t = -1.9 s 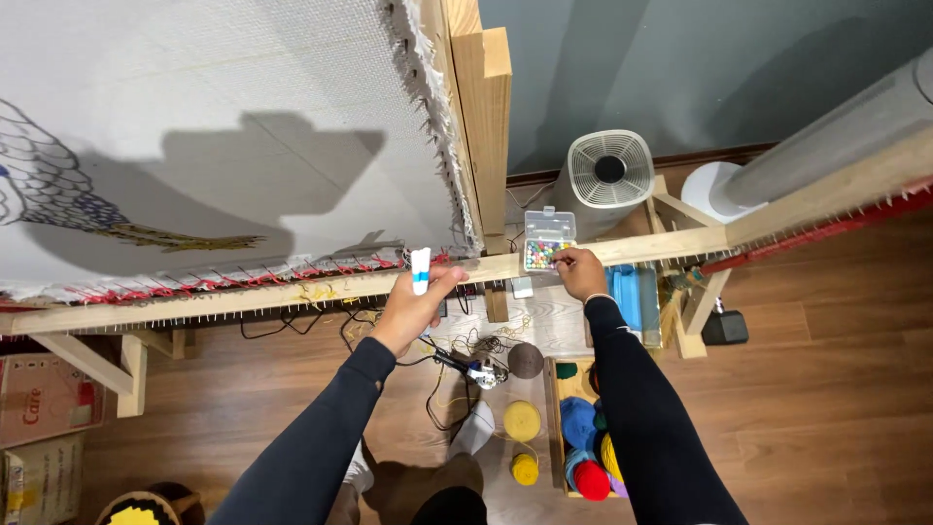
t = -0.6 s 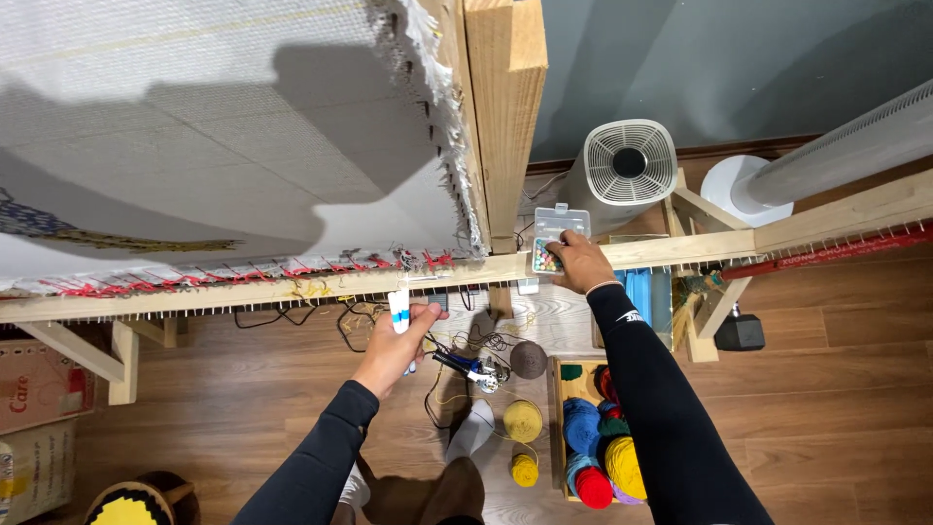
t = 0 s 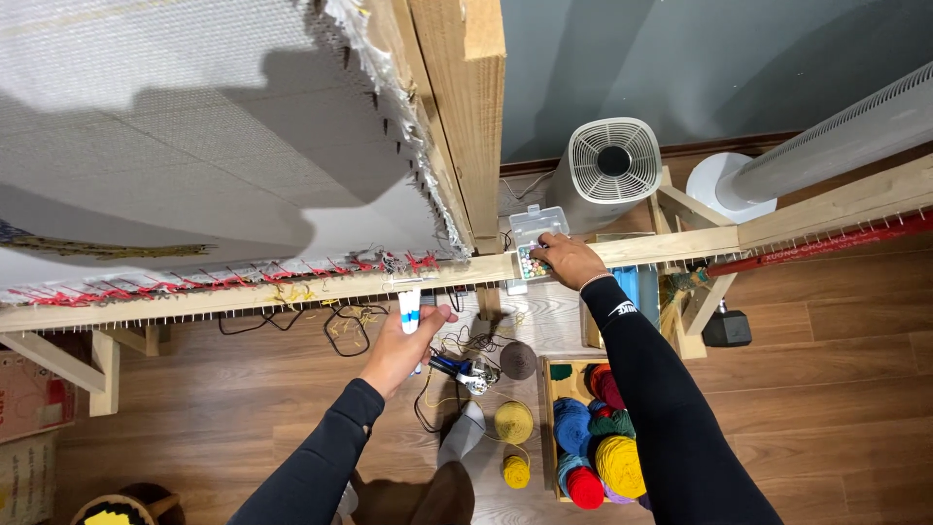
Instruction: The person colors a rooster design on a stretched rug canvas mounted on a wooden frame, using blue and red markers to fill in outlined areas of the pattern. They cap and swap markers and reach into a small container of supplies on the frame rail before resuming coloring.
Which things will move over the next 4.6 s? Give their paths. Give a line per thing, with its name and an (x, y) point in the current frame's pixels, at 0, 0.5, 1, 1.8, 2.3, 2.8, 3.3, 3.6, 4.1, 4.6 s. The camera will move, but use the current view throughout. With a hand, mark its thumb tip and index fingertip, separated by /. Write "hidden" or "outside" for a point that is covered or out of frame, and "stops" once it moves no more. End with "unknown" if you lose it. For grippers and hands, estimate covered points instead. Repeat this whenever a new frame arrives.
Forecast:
bunch of white markers with blue bands: (410, 315) (411, 316) (409, 314) (395, 299) (261, 306) (35, 308) outside outside outside outside
white marker with red band: hidden hidden hidden (522, 253) (312, 312) (165, 260) outside outside outside outside
left hand: (445, 311)/(455, 326) (446, 312)/(455, 327) (445, 311)/(454, 322) (434, 299)/(443, 289) (293, 300)/(308, 284) (45, 284)/(94, 254) outside outside outside outside
right hand: (548, 273)/(530, 252) (542, 272)/(534, 252) (537, 263)/(536, 253) (573, 249)/(577, 223) (309, 331)/(314, 311) (78, 290)/(83, 295) outside outside outside outside

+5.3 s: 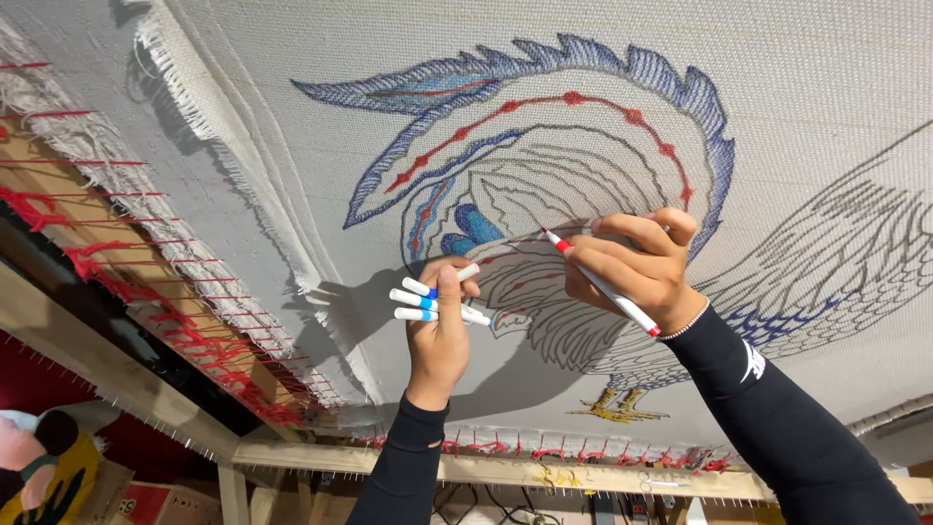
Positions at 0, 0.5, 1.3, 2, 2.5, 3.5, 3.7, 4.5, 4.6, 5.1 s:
bunch of white markers with blue bands: (426, 303) (443, 307) (447, 299) stops
white marker with red band: (604, 284) (602, 276) (594, 270) (593, 268) stops
left hand: (446, 275)/(471, 276) (464, 274)/(481, 280) (470, 266)/(404, 228) (472, 266)/(403, 229) (473, 266)/(404, 229) (473, 265)/(403, 229) (472, 265)/(404, 228) (473, 266)/(407, 228) stops
right hand: (574, 252)/(574, 252) (573, 252)/(574, 246) (566, 247)/(567, 239) (564, 243)/(564, 237) (563, 245)/(567, 235) (566, 237)/(566, 233) (564, 236)/(563, 231) (563, 238)/(563, 233) stops

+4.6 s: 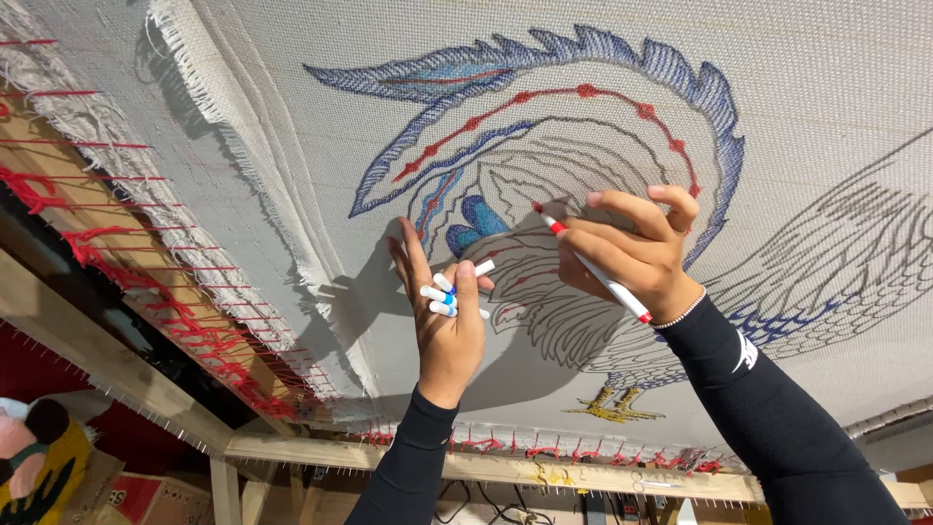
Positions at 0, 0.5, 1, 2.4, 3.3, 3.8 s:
white marker with red band: (596, 267) (600, 267) (589, 259) (559, 237) (598, 272) (582, 256)
left hand: (471, 265)/(403, 225) (472, 266)/(410, 225) (471, 267)/(416, 226) (470, 268)/(454, 241) (471, 268)/(417, 226) (472, 268)/(408, 226)
right hand: (569, 239)/(569, 236) (570, 243)/(572, 237) (562, 232)/(562, 227) (531, 217)/(533, 205) (563, 245)/(565, 238) (556, 232)/(555, 221)

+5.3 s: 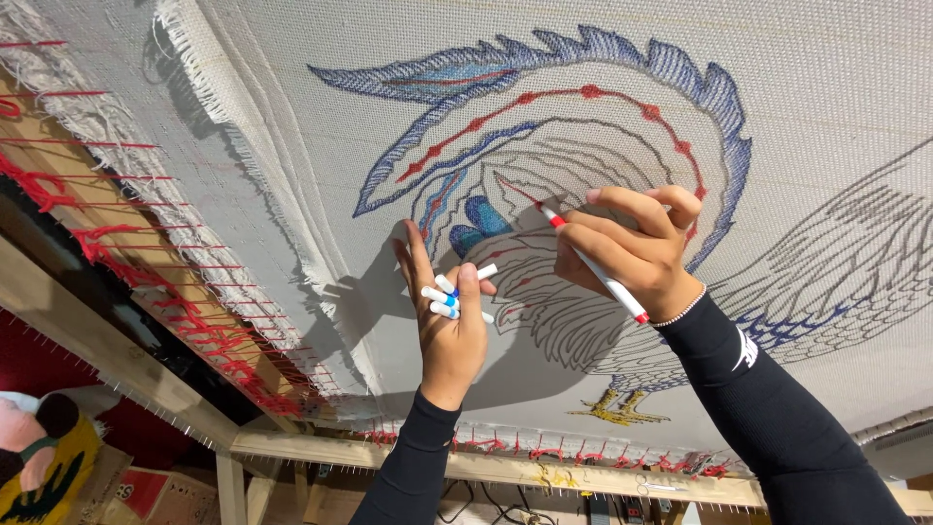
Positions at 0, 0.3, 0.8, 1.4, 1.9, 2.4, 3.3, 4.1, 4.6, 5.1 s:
bunch of white markers with blue bands: (446, 299) (447, 300) (447, 299) (447, 299) (447, 299) (449, 299) (502, 356) (557, 401) (545, 369) (530, 343)
white marker with red band: (593, 262) (601, 270) (602, 270) (604, 270) (607, 271) (642, 289) (688, 337) (673, 341) (677, 332) (663, 340)
left hand: (474, 268)/(407, 226) (474, 268)/(407, 227) (474, 268)/(407, 228) (473, 269)/(407, 227) (475, 267)/(409, 226) (475, 269)/(411, 227) (548, 326)/(563, 325) (597, 367)/(588, 369) (586, 345)/(581, 359) (571, 330)/(575, 352)
right hand: (571, 235)/(571, 233) (576, 240)/(577, 241) (570, 245)/(575, 241) (575, 243)/(576, 240) (574, 248)/(581, 241) (587, 272)/(611, 252) (654, 333)/(648, 321) (646, 346)/(633, 340) (638, 335)/(625, 332) (620, 334)/(615, 337)

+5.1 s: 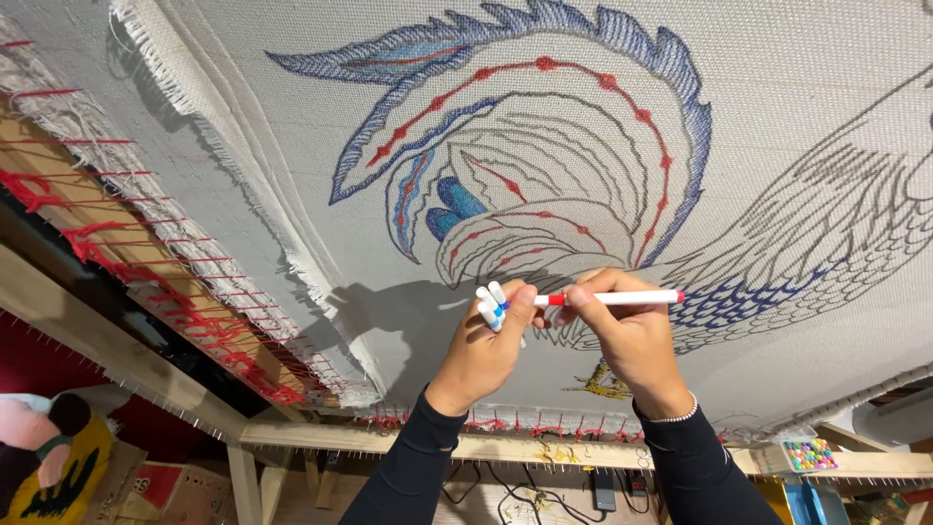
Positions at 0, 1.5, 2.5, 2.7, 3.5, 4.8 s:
bunch of white markers with blue bands: (496, 308) (423, 298) (360, 393) (367, 406) (312, 445) (350, 407)
white marker with red band: (612, 298) (448, 287) (366, 376) (376, 384) (322, 429) (366, 397)
white marker with light blue band: hidden (446, 312) (461, 313) (457, 321) (491, 250) (519, 190)
left hand: (529, 293)/(537, 314) (419, 260)/(442, 283) (403, 373)/(415, 370) (401, 383)/(416, 398) (325, 409)/(363, 432) (347, 374)/(397, 339)
right hand: (575, 295)/(572, 299) (501, 342)/(504, 298) (464, 309)/(452, 313) (429, 343)/(422, 347) (490, 259)/(484, 259) (556, 204)/(531, 203)

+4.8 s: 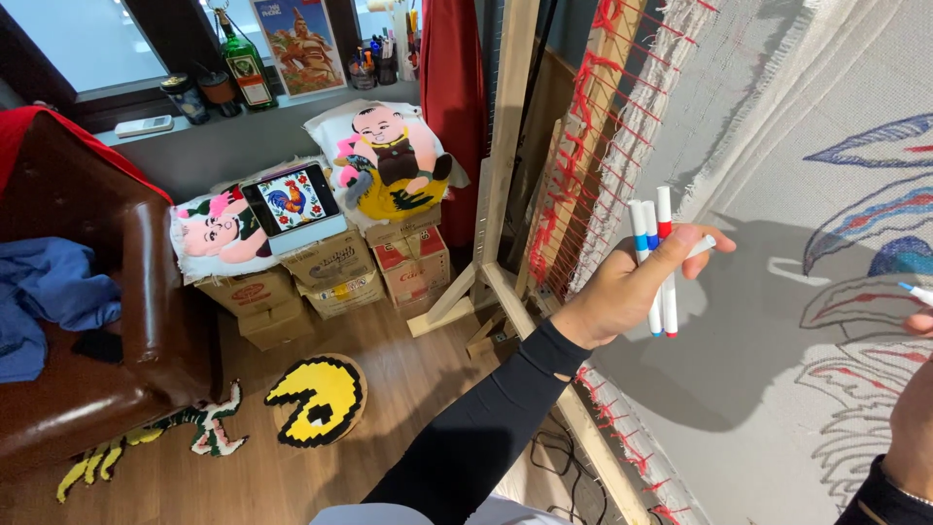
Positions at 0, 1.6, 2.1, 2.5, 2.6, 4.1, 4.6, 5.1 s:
bunch of white markers with blue bands: (650, 257) (686, 253) (693, 266) (693, 270) (695, 272) (698, 260) (702, 270) (732, 279)
white marker with red band: (666, 262) (704, 260) (711, 276) (711, 279) (713, 280) (717, 267) (723, 277) (752, 284)
white marker with light blue band: (923, 296) hidden outside outside outside hidden hidden outside
left hand: (689, 230)/(727, 255) (730, 234)/(763, 260) (732, 245)/(774, 251) (734, 247)/(775, 239) (736, 247)/(774, 239) (740, 237)/(779, 251) (740, 243)/(784, 252) (775, 255)/(816, 249)

